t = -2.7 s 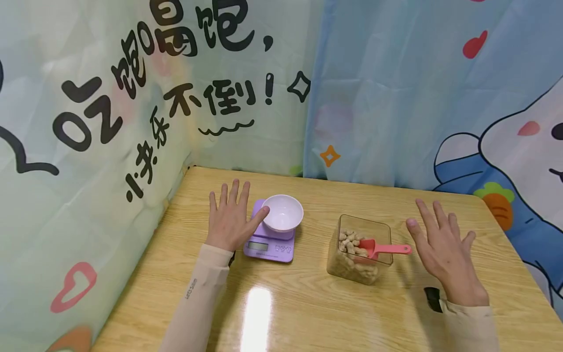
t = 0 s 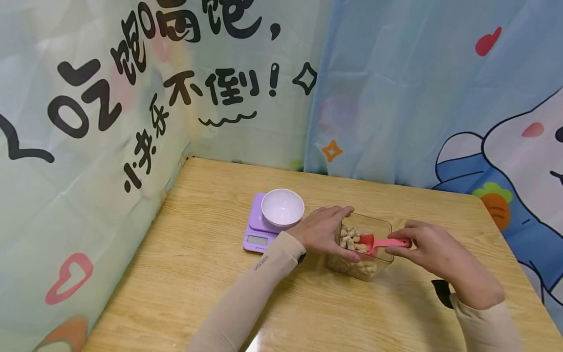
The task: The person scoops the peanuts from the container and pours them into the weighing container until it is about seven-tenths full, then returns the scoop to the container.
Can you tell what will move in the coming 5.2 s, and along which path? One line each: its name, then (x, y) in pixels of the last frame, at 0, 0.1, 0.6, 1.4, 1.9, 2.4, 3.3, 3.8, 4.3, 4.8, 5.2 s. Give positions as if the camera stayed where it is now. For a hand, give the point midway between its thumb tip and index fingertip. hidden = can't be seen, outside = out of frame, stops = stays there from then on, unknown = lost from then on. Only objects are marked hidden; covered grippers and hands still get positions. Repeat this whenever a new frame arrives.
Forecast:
pink plastic scoop: (376, 243) (376, 243) (375, 241) (376, 237) (384, 239) (385, 238) (385, 237) (388, 236) (384, 209) (348, 176) (332, 180)
left hand: (370, 228) (370, 228) (370, 228) (370, 229) (370, 227) (370, 227) (308, 196) (301, 204) stops
right hand: (396, 241) (393, 241) (391, 239) (398, 236) (408, 238) (409, 239) (408, 237) (411, 236) (407, 211) (373, 181) (357, 181)

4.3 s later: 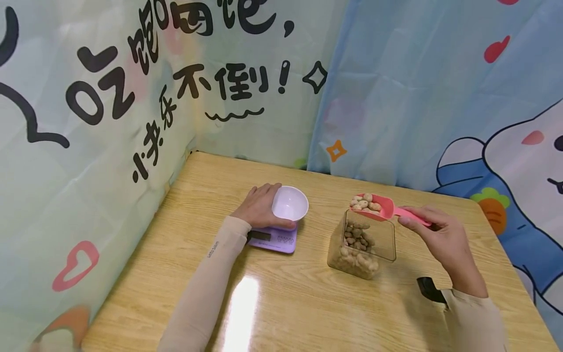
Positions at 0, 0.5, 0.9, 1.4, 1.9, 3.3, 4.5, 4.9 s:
pink plastic scoop: (388, 209) (354, 176) (337, 180) (326, 187) (322, 196) (321, 196) (391, 224) (392, 234)
right hand: (411, 212) (379, 181) (363, 181) (351, 186) (345, 194) (346, 194) (417, 224) (415, 236)

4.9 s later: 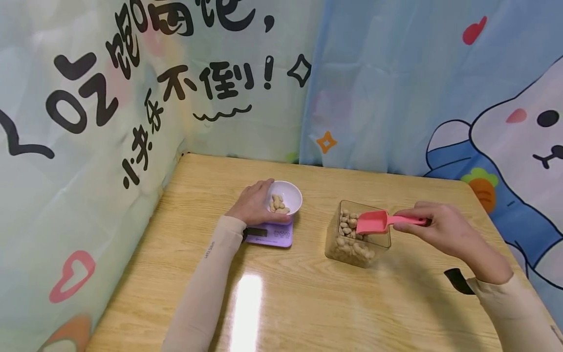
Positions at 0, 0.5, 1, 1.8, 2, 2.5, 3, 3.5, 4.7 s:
pink plastic scoop: (384, 221) (381, 224) (380, 224) (370, 229) (371, 230) (373, 227) (367, 228) (374, 223) (381, 227)
left hand: (300, 196) (301, 193) (350, 205) (366, 217) stops
right hand: (405, 221) (402, 222) (401, 223) (387, 228) (390, 227) (393, 224) (388, 225) (398, 223) (407, 227)

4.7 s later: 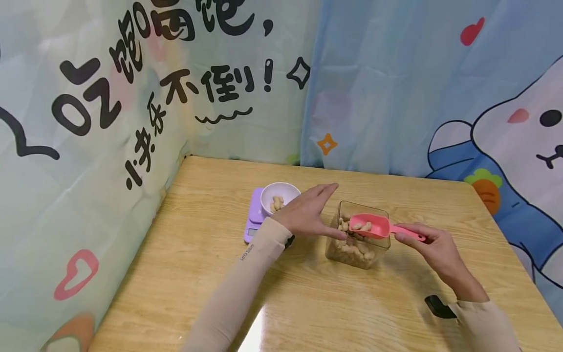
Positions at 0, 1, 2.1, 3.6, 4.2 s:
pink plastic scoop: (382, 228) (385, 202) (322, 170) (313, 185) (349, 172)
left hand: (356, 206) (298, 198) stops
right hand: (407, 228) (410, 205) (349, 171) (339, 183) (377, 175)

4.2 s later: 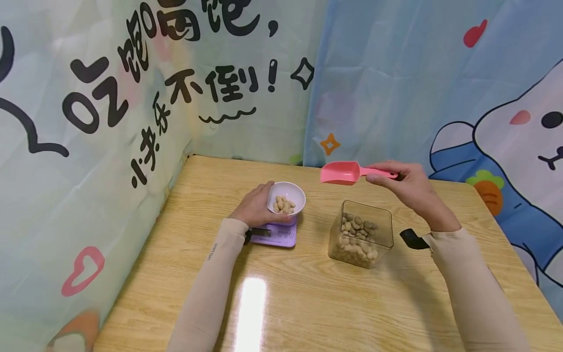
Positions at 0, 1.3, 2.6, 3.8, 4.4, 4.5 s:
pink plastic scoop: (353, 172) (392, 217) (385, 219) (369, 221) stops
left hand: (301, 198) (301, 200) (366, 216) (365, 216) unknown
right hand: (380, 175) (414, 218) (401, 221) (389, 221) stops

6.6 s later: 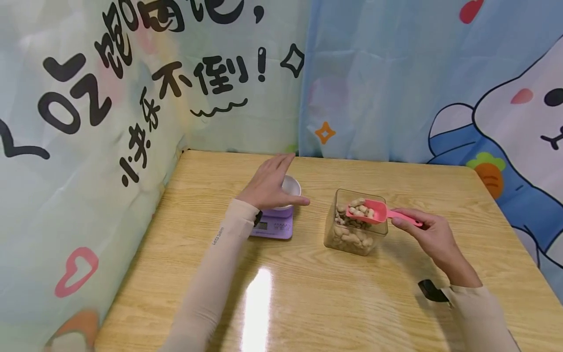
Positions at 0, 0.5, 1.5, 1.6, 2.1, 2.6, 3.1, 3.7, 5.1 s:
pink plastic scoop: (381, 212) (382, 213) (378, 164) (370, 157) (329, 145) (313, 165) (307, 180) (307, 182) (367, 169)
left hand: (320, 177) (301, 187) stops
right hand: (404, 213) (406, 213) (402, 168) (394, 161) (356, 149) (340, 165) (330, 177) (328, 182) (392, 172)

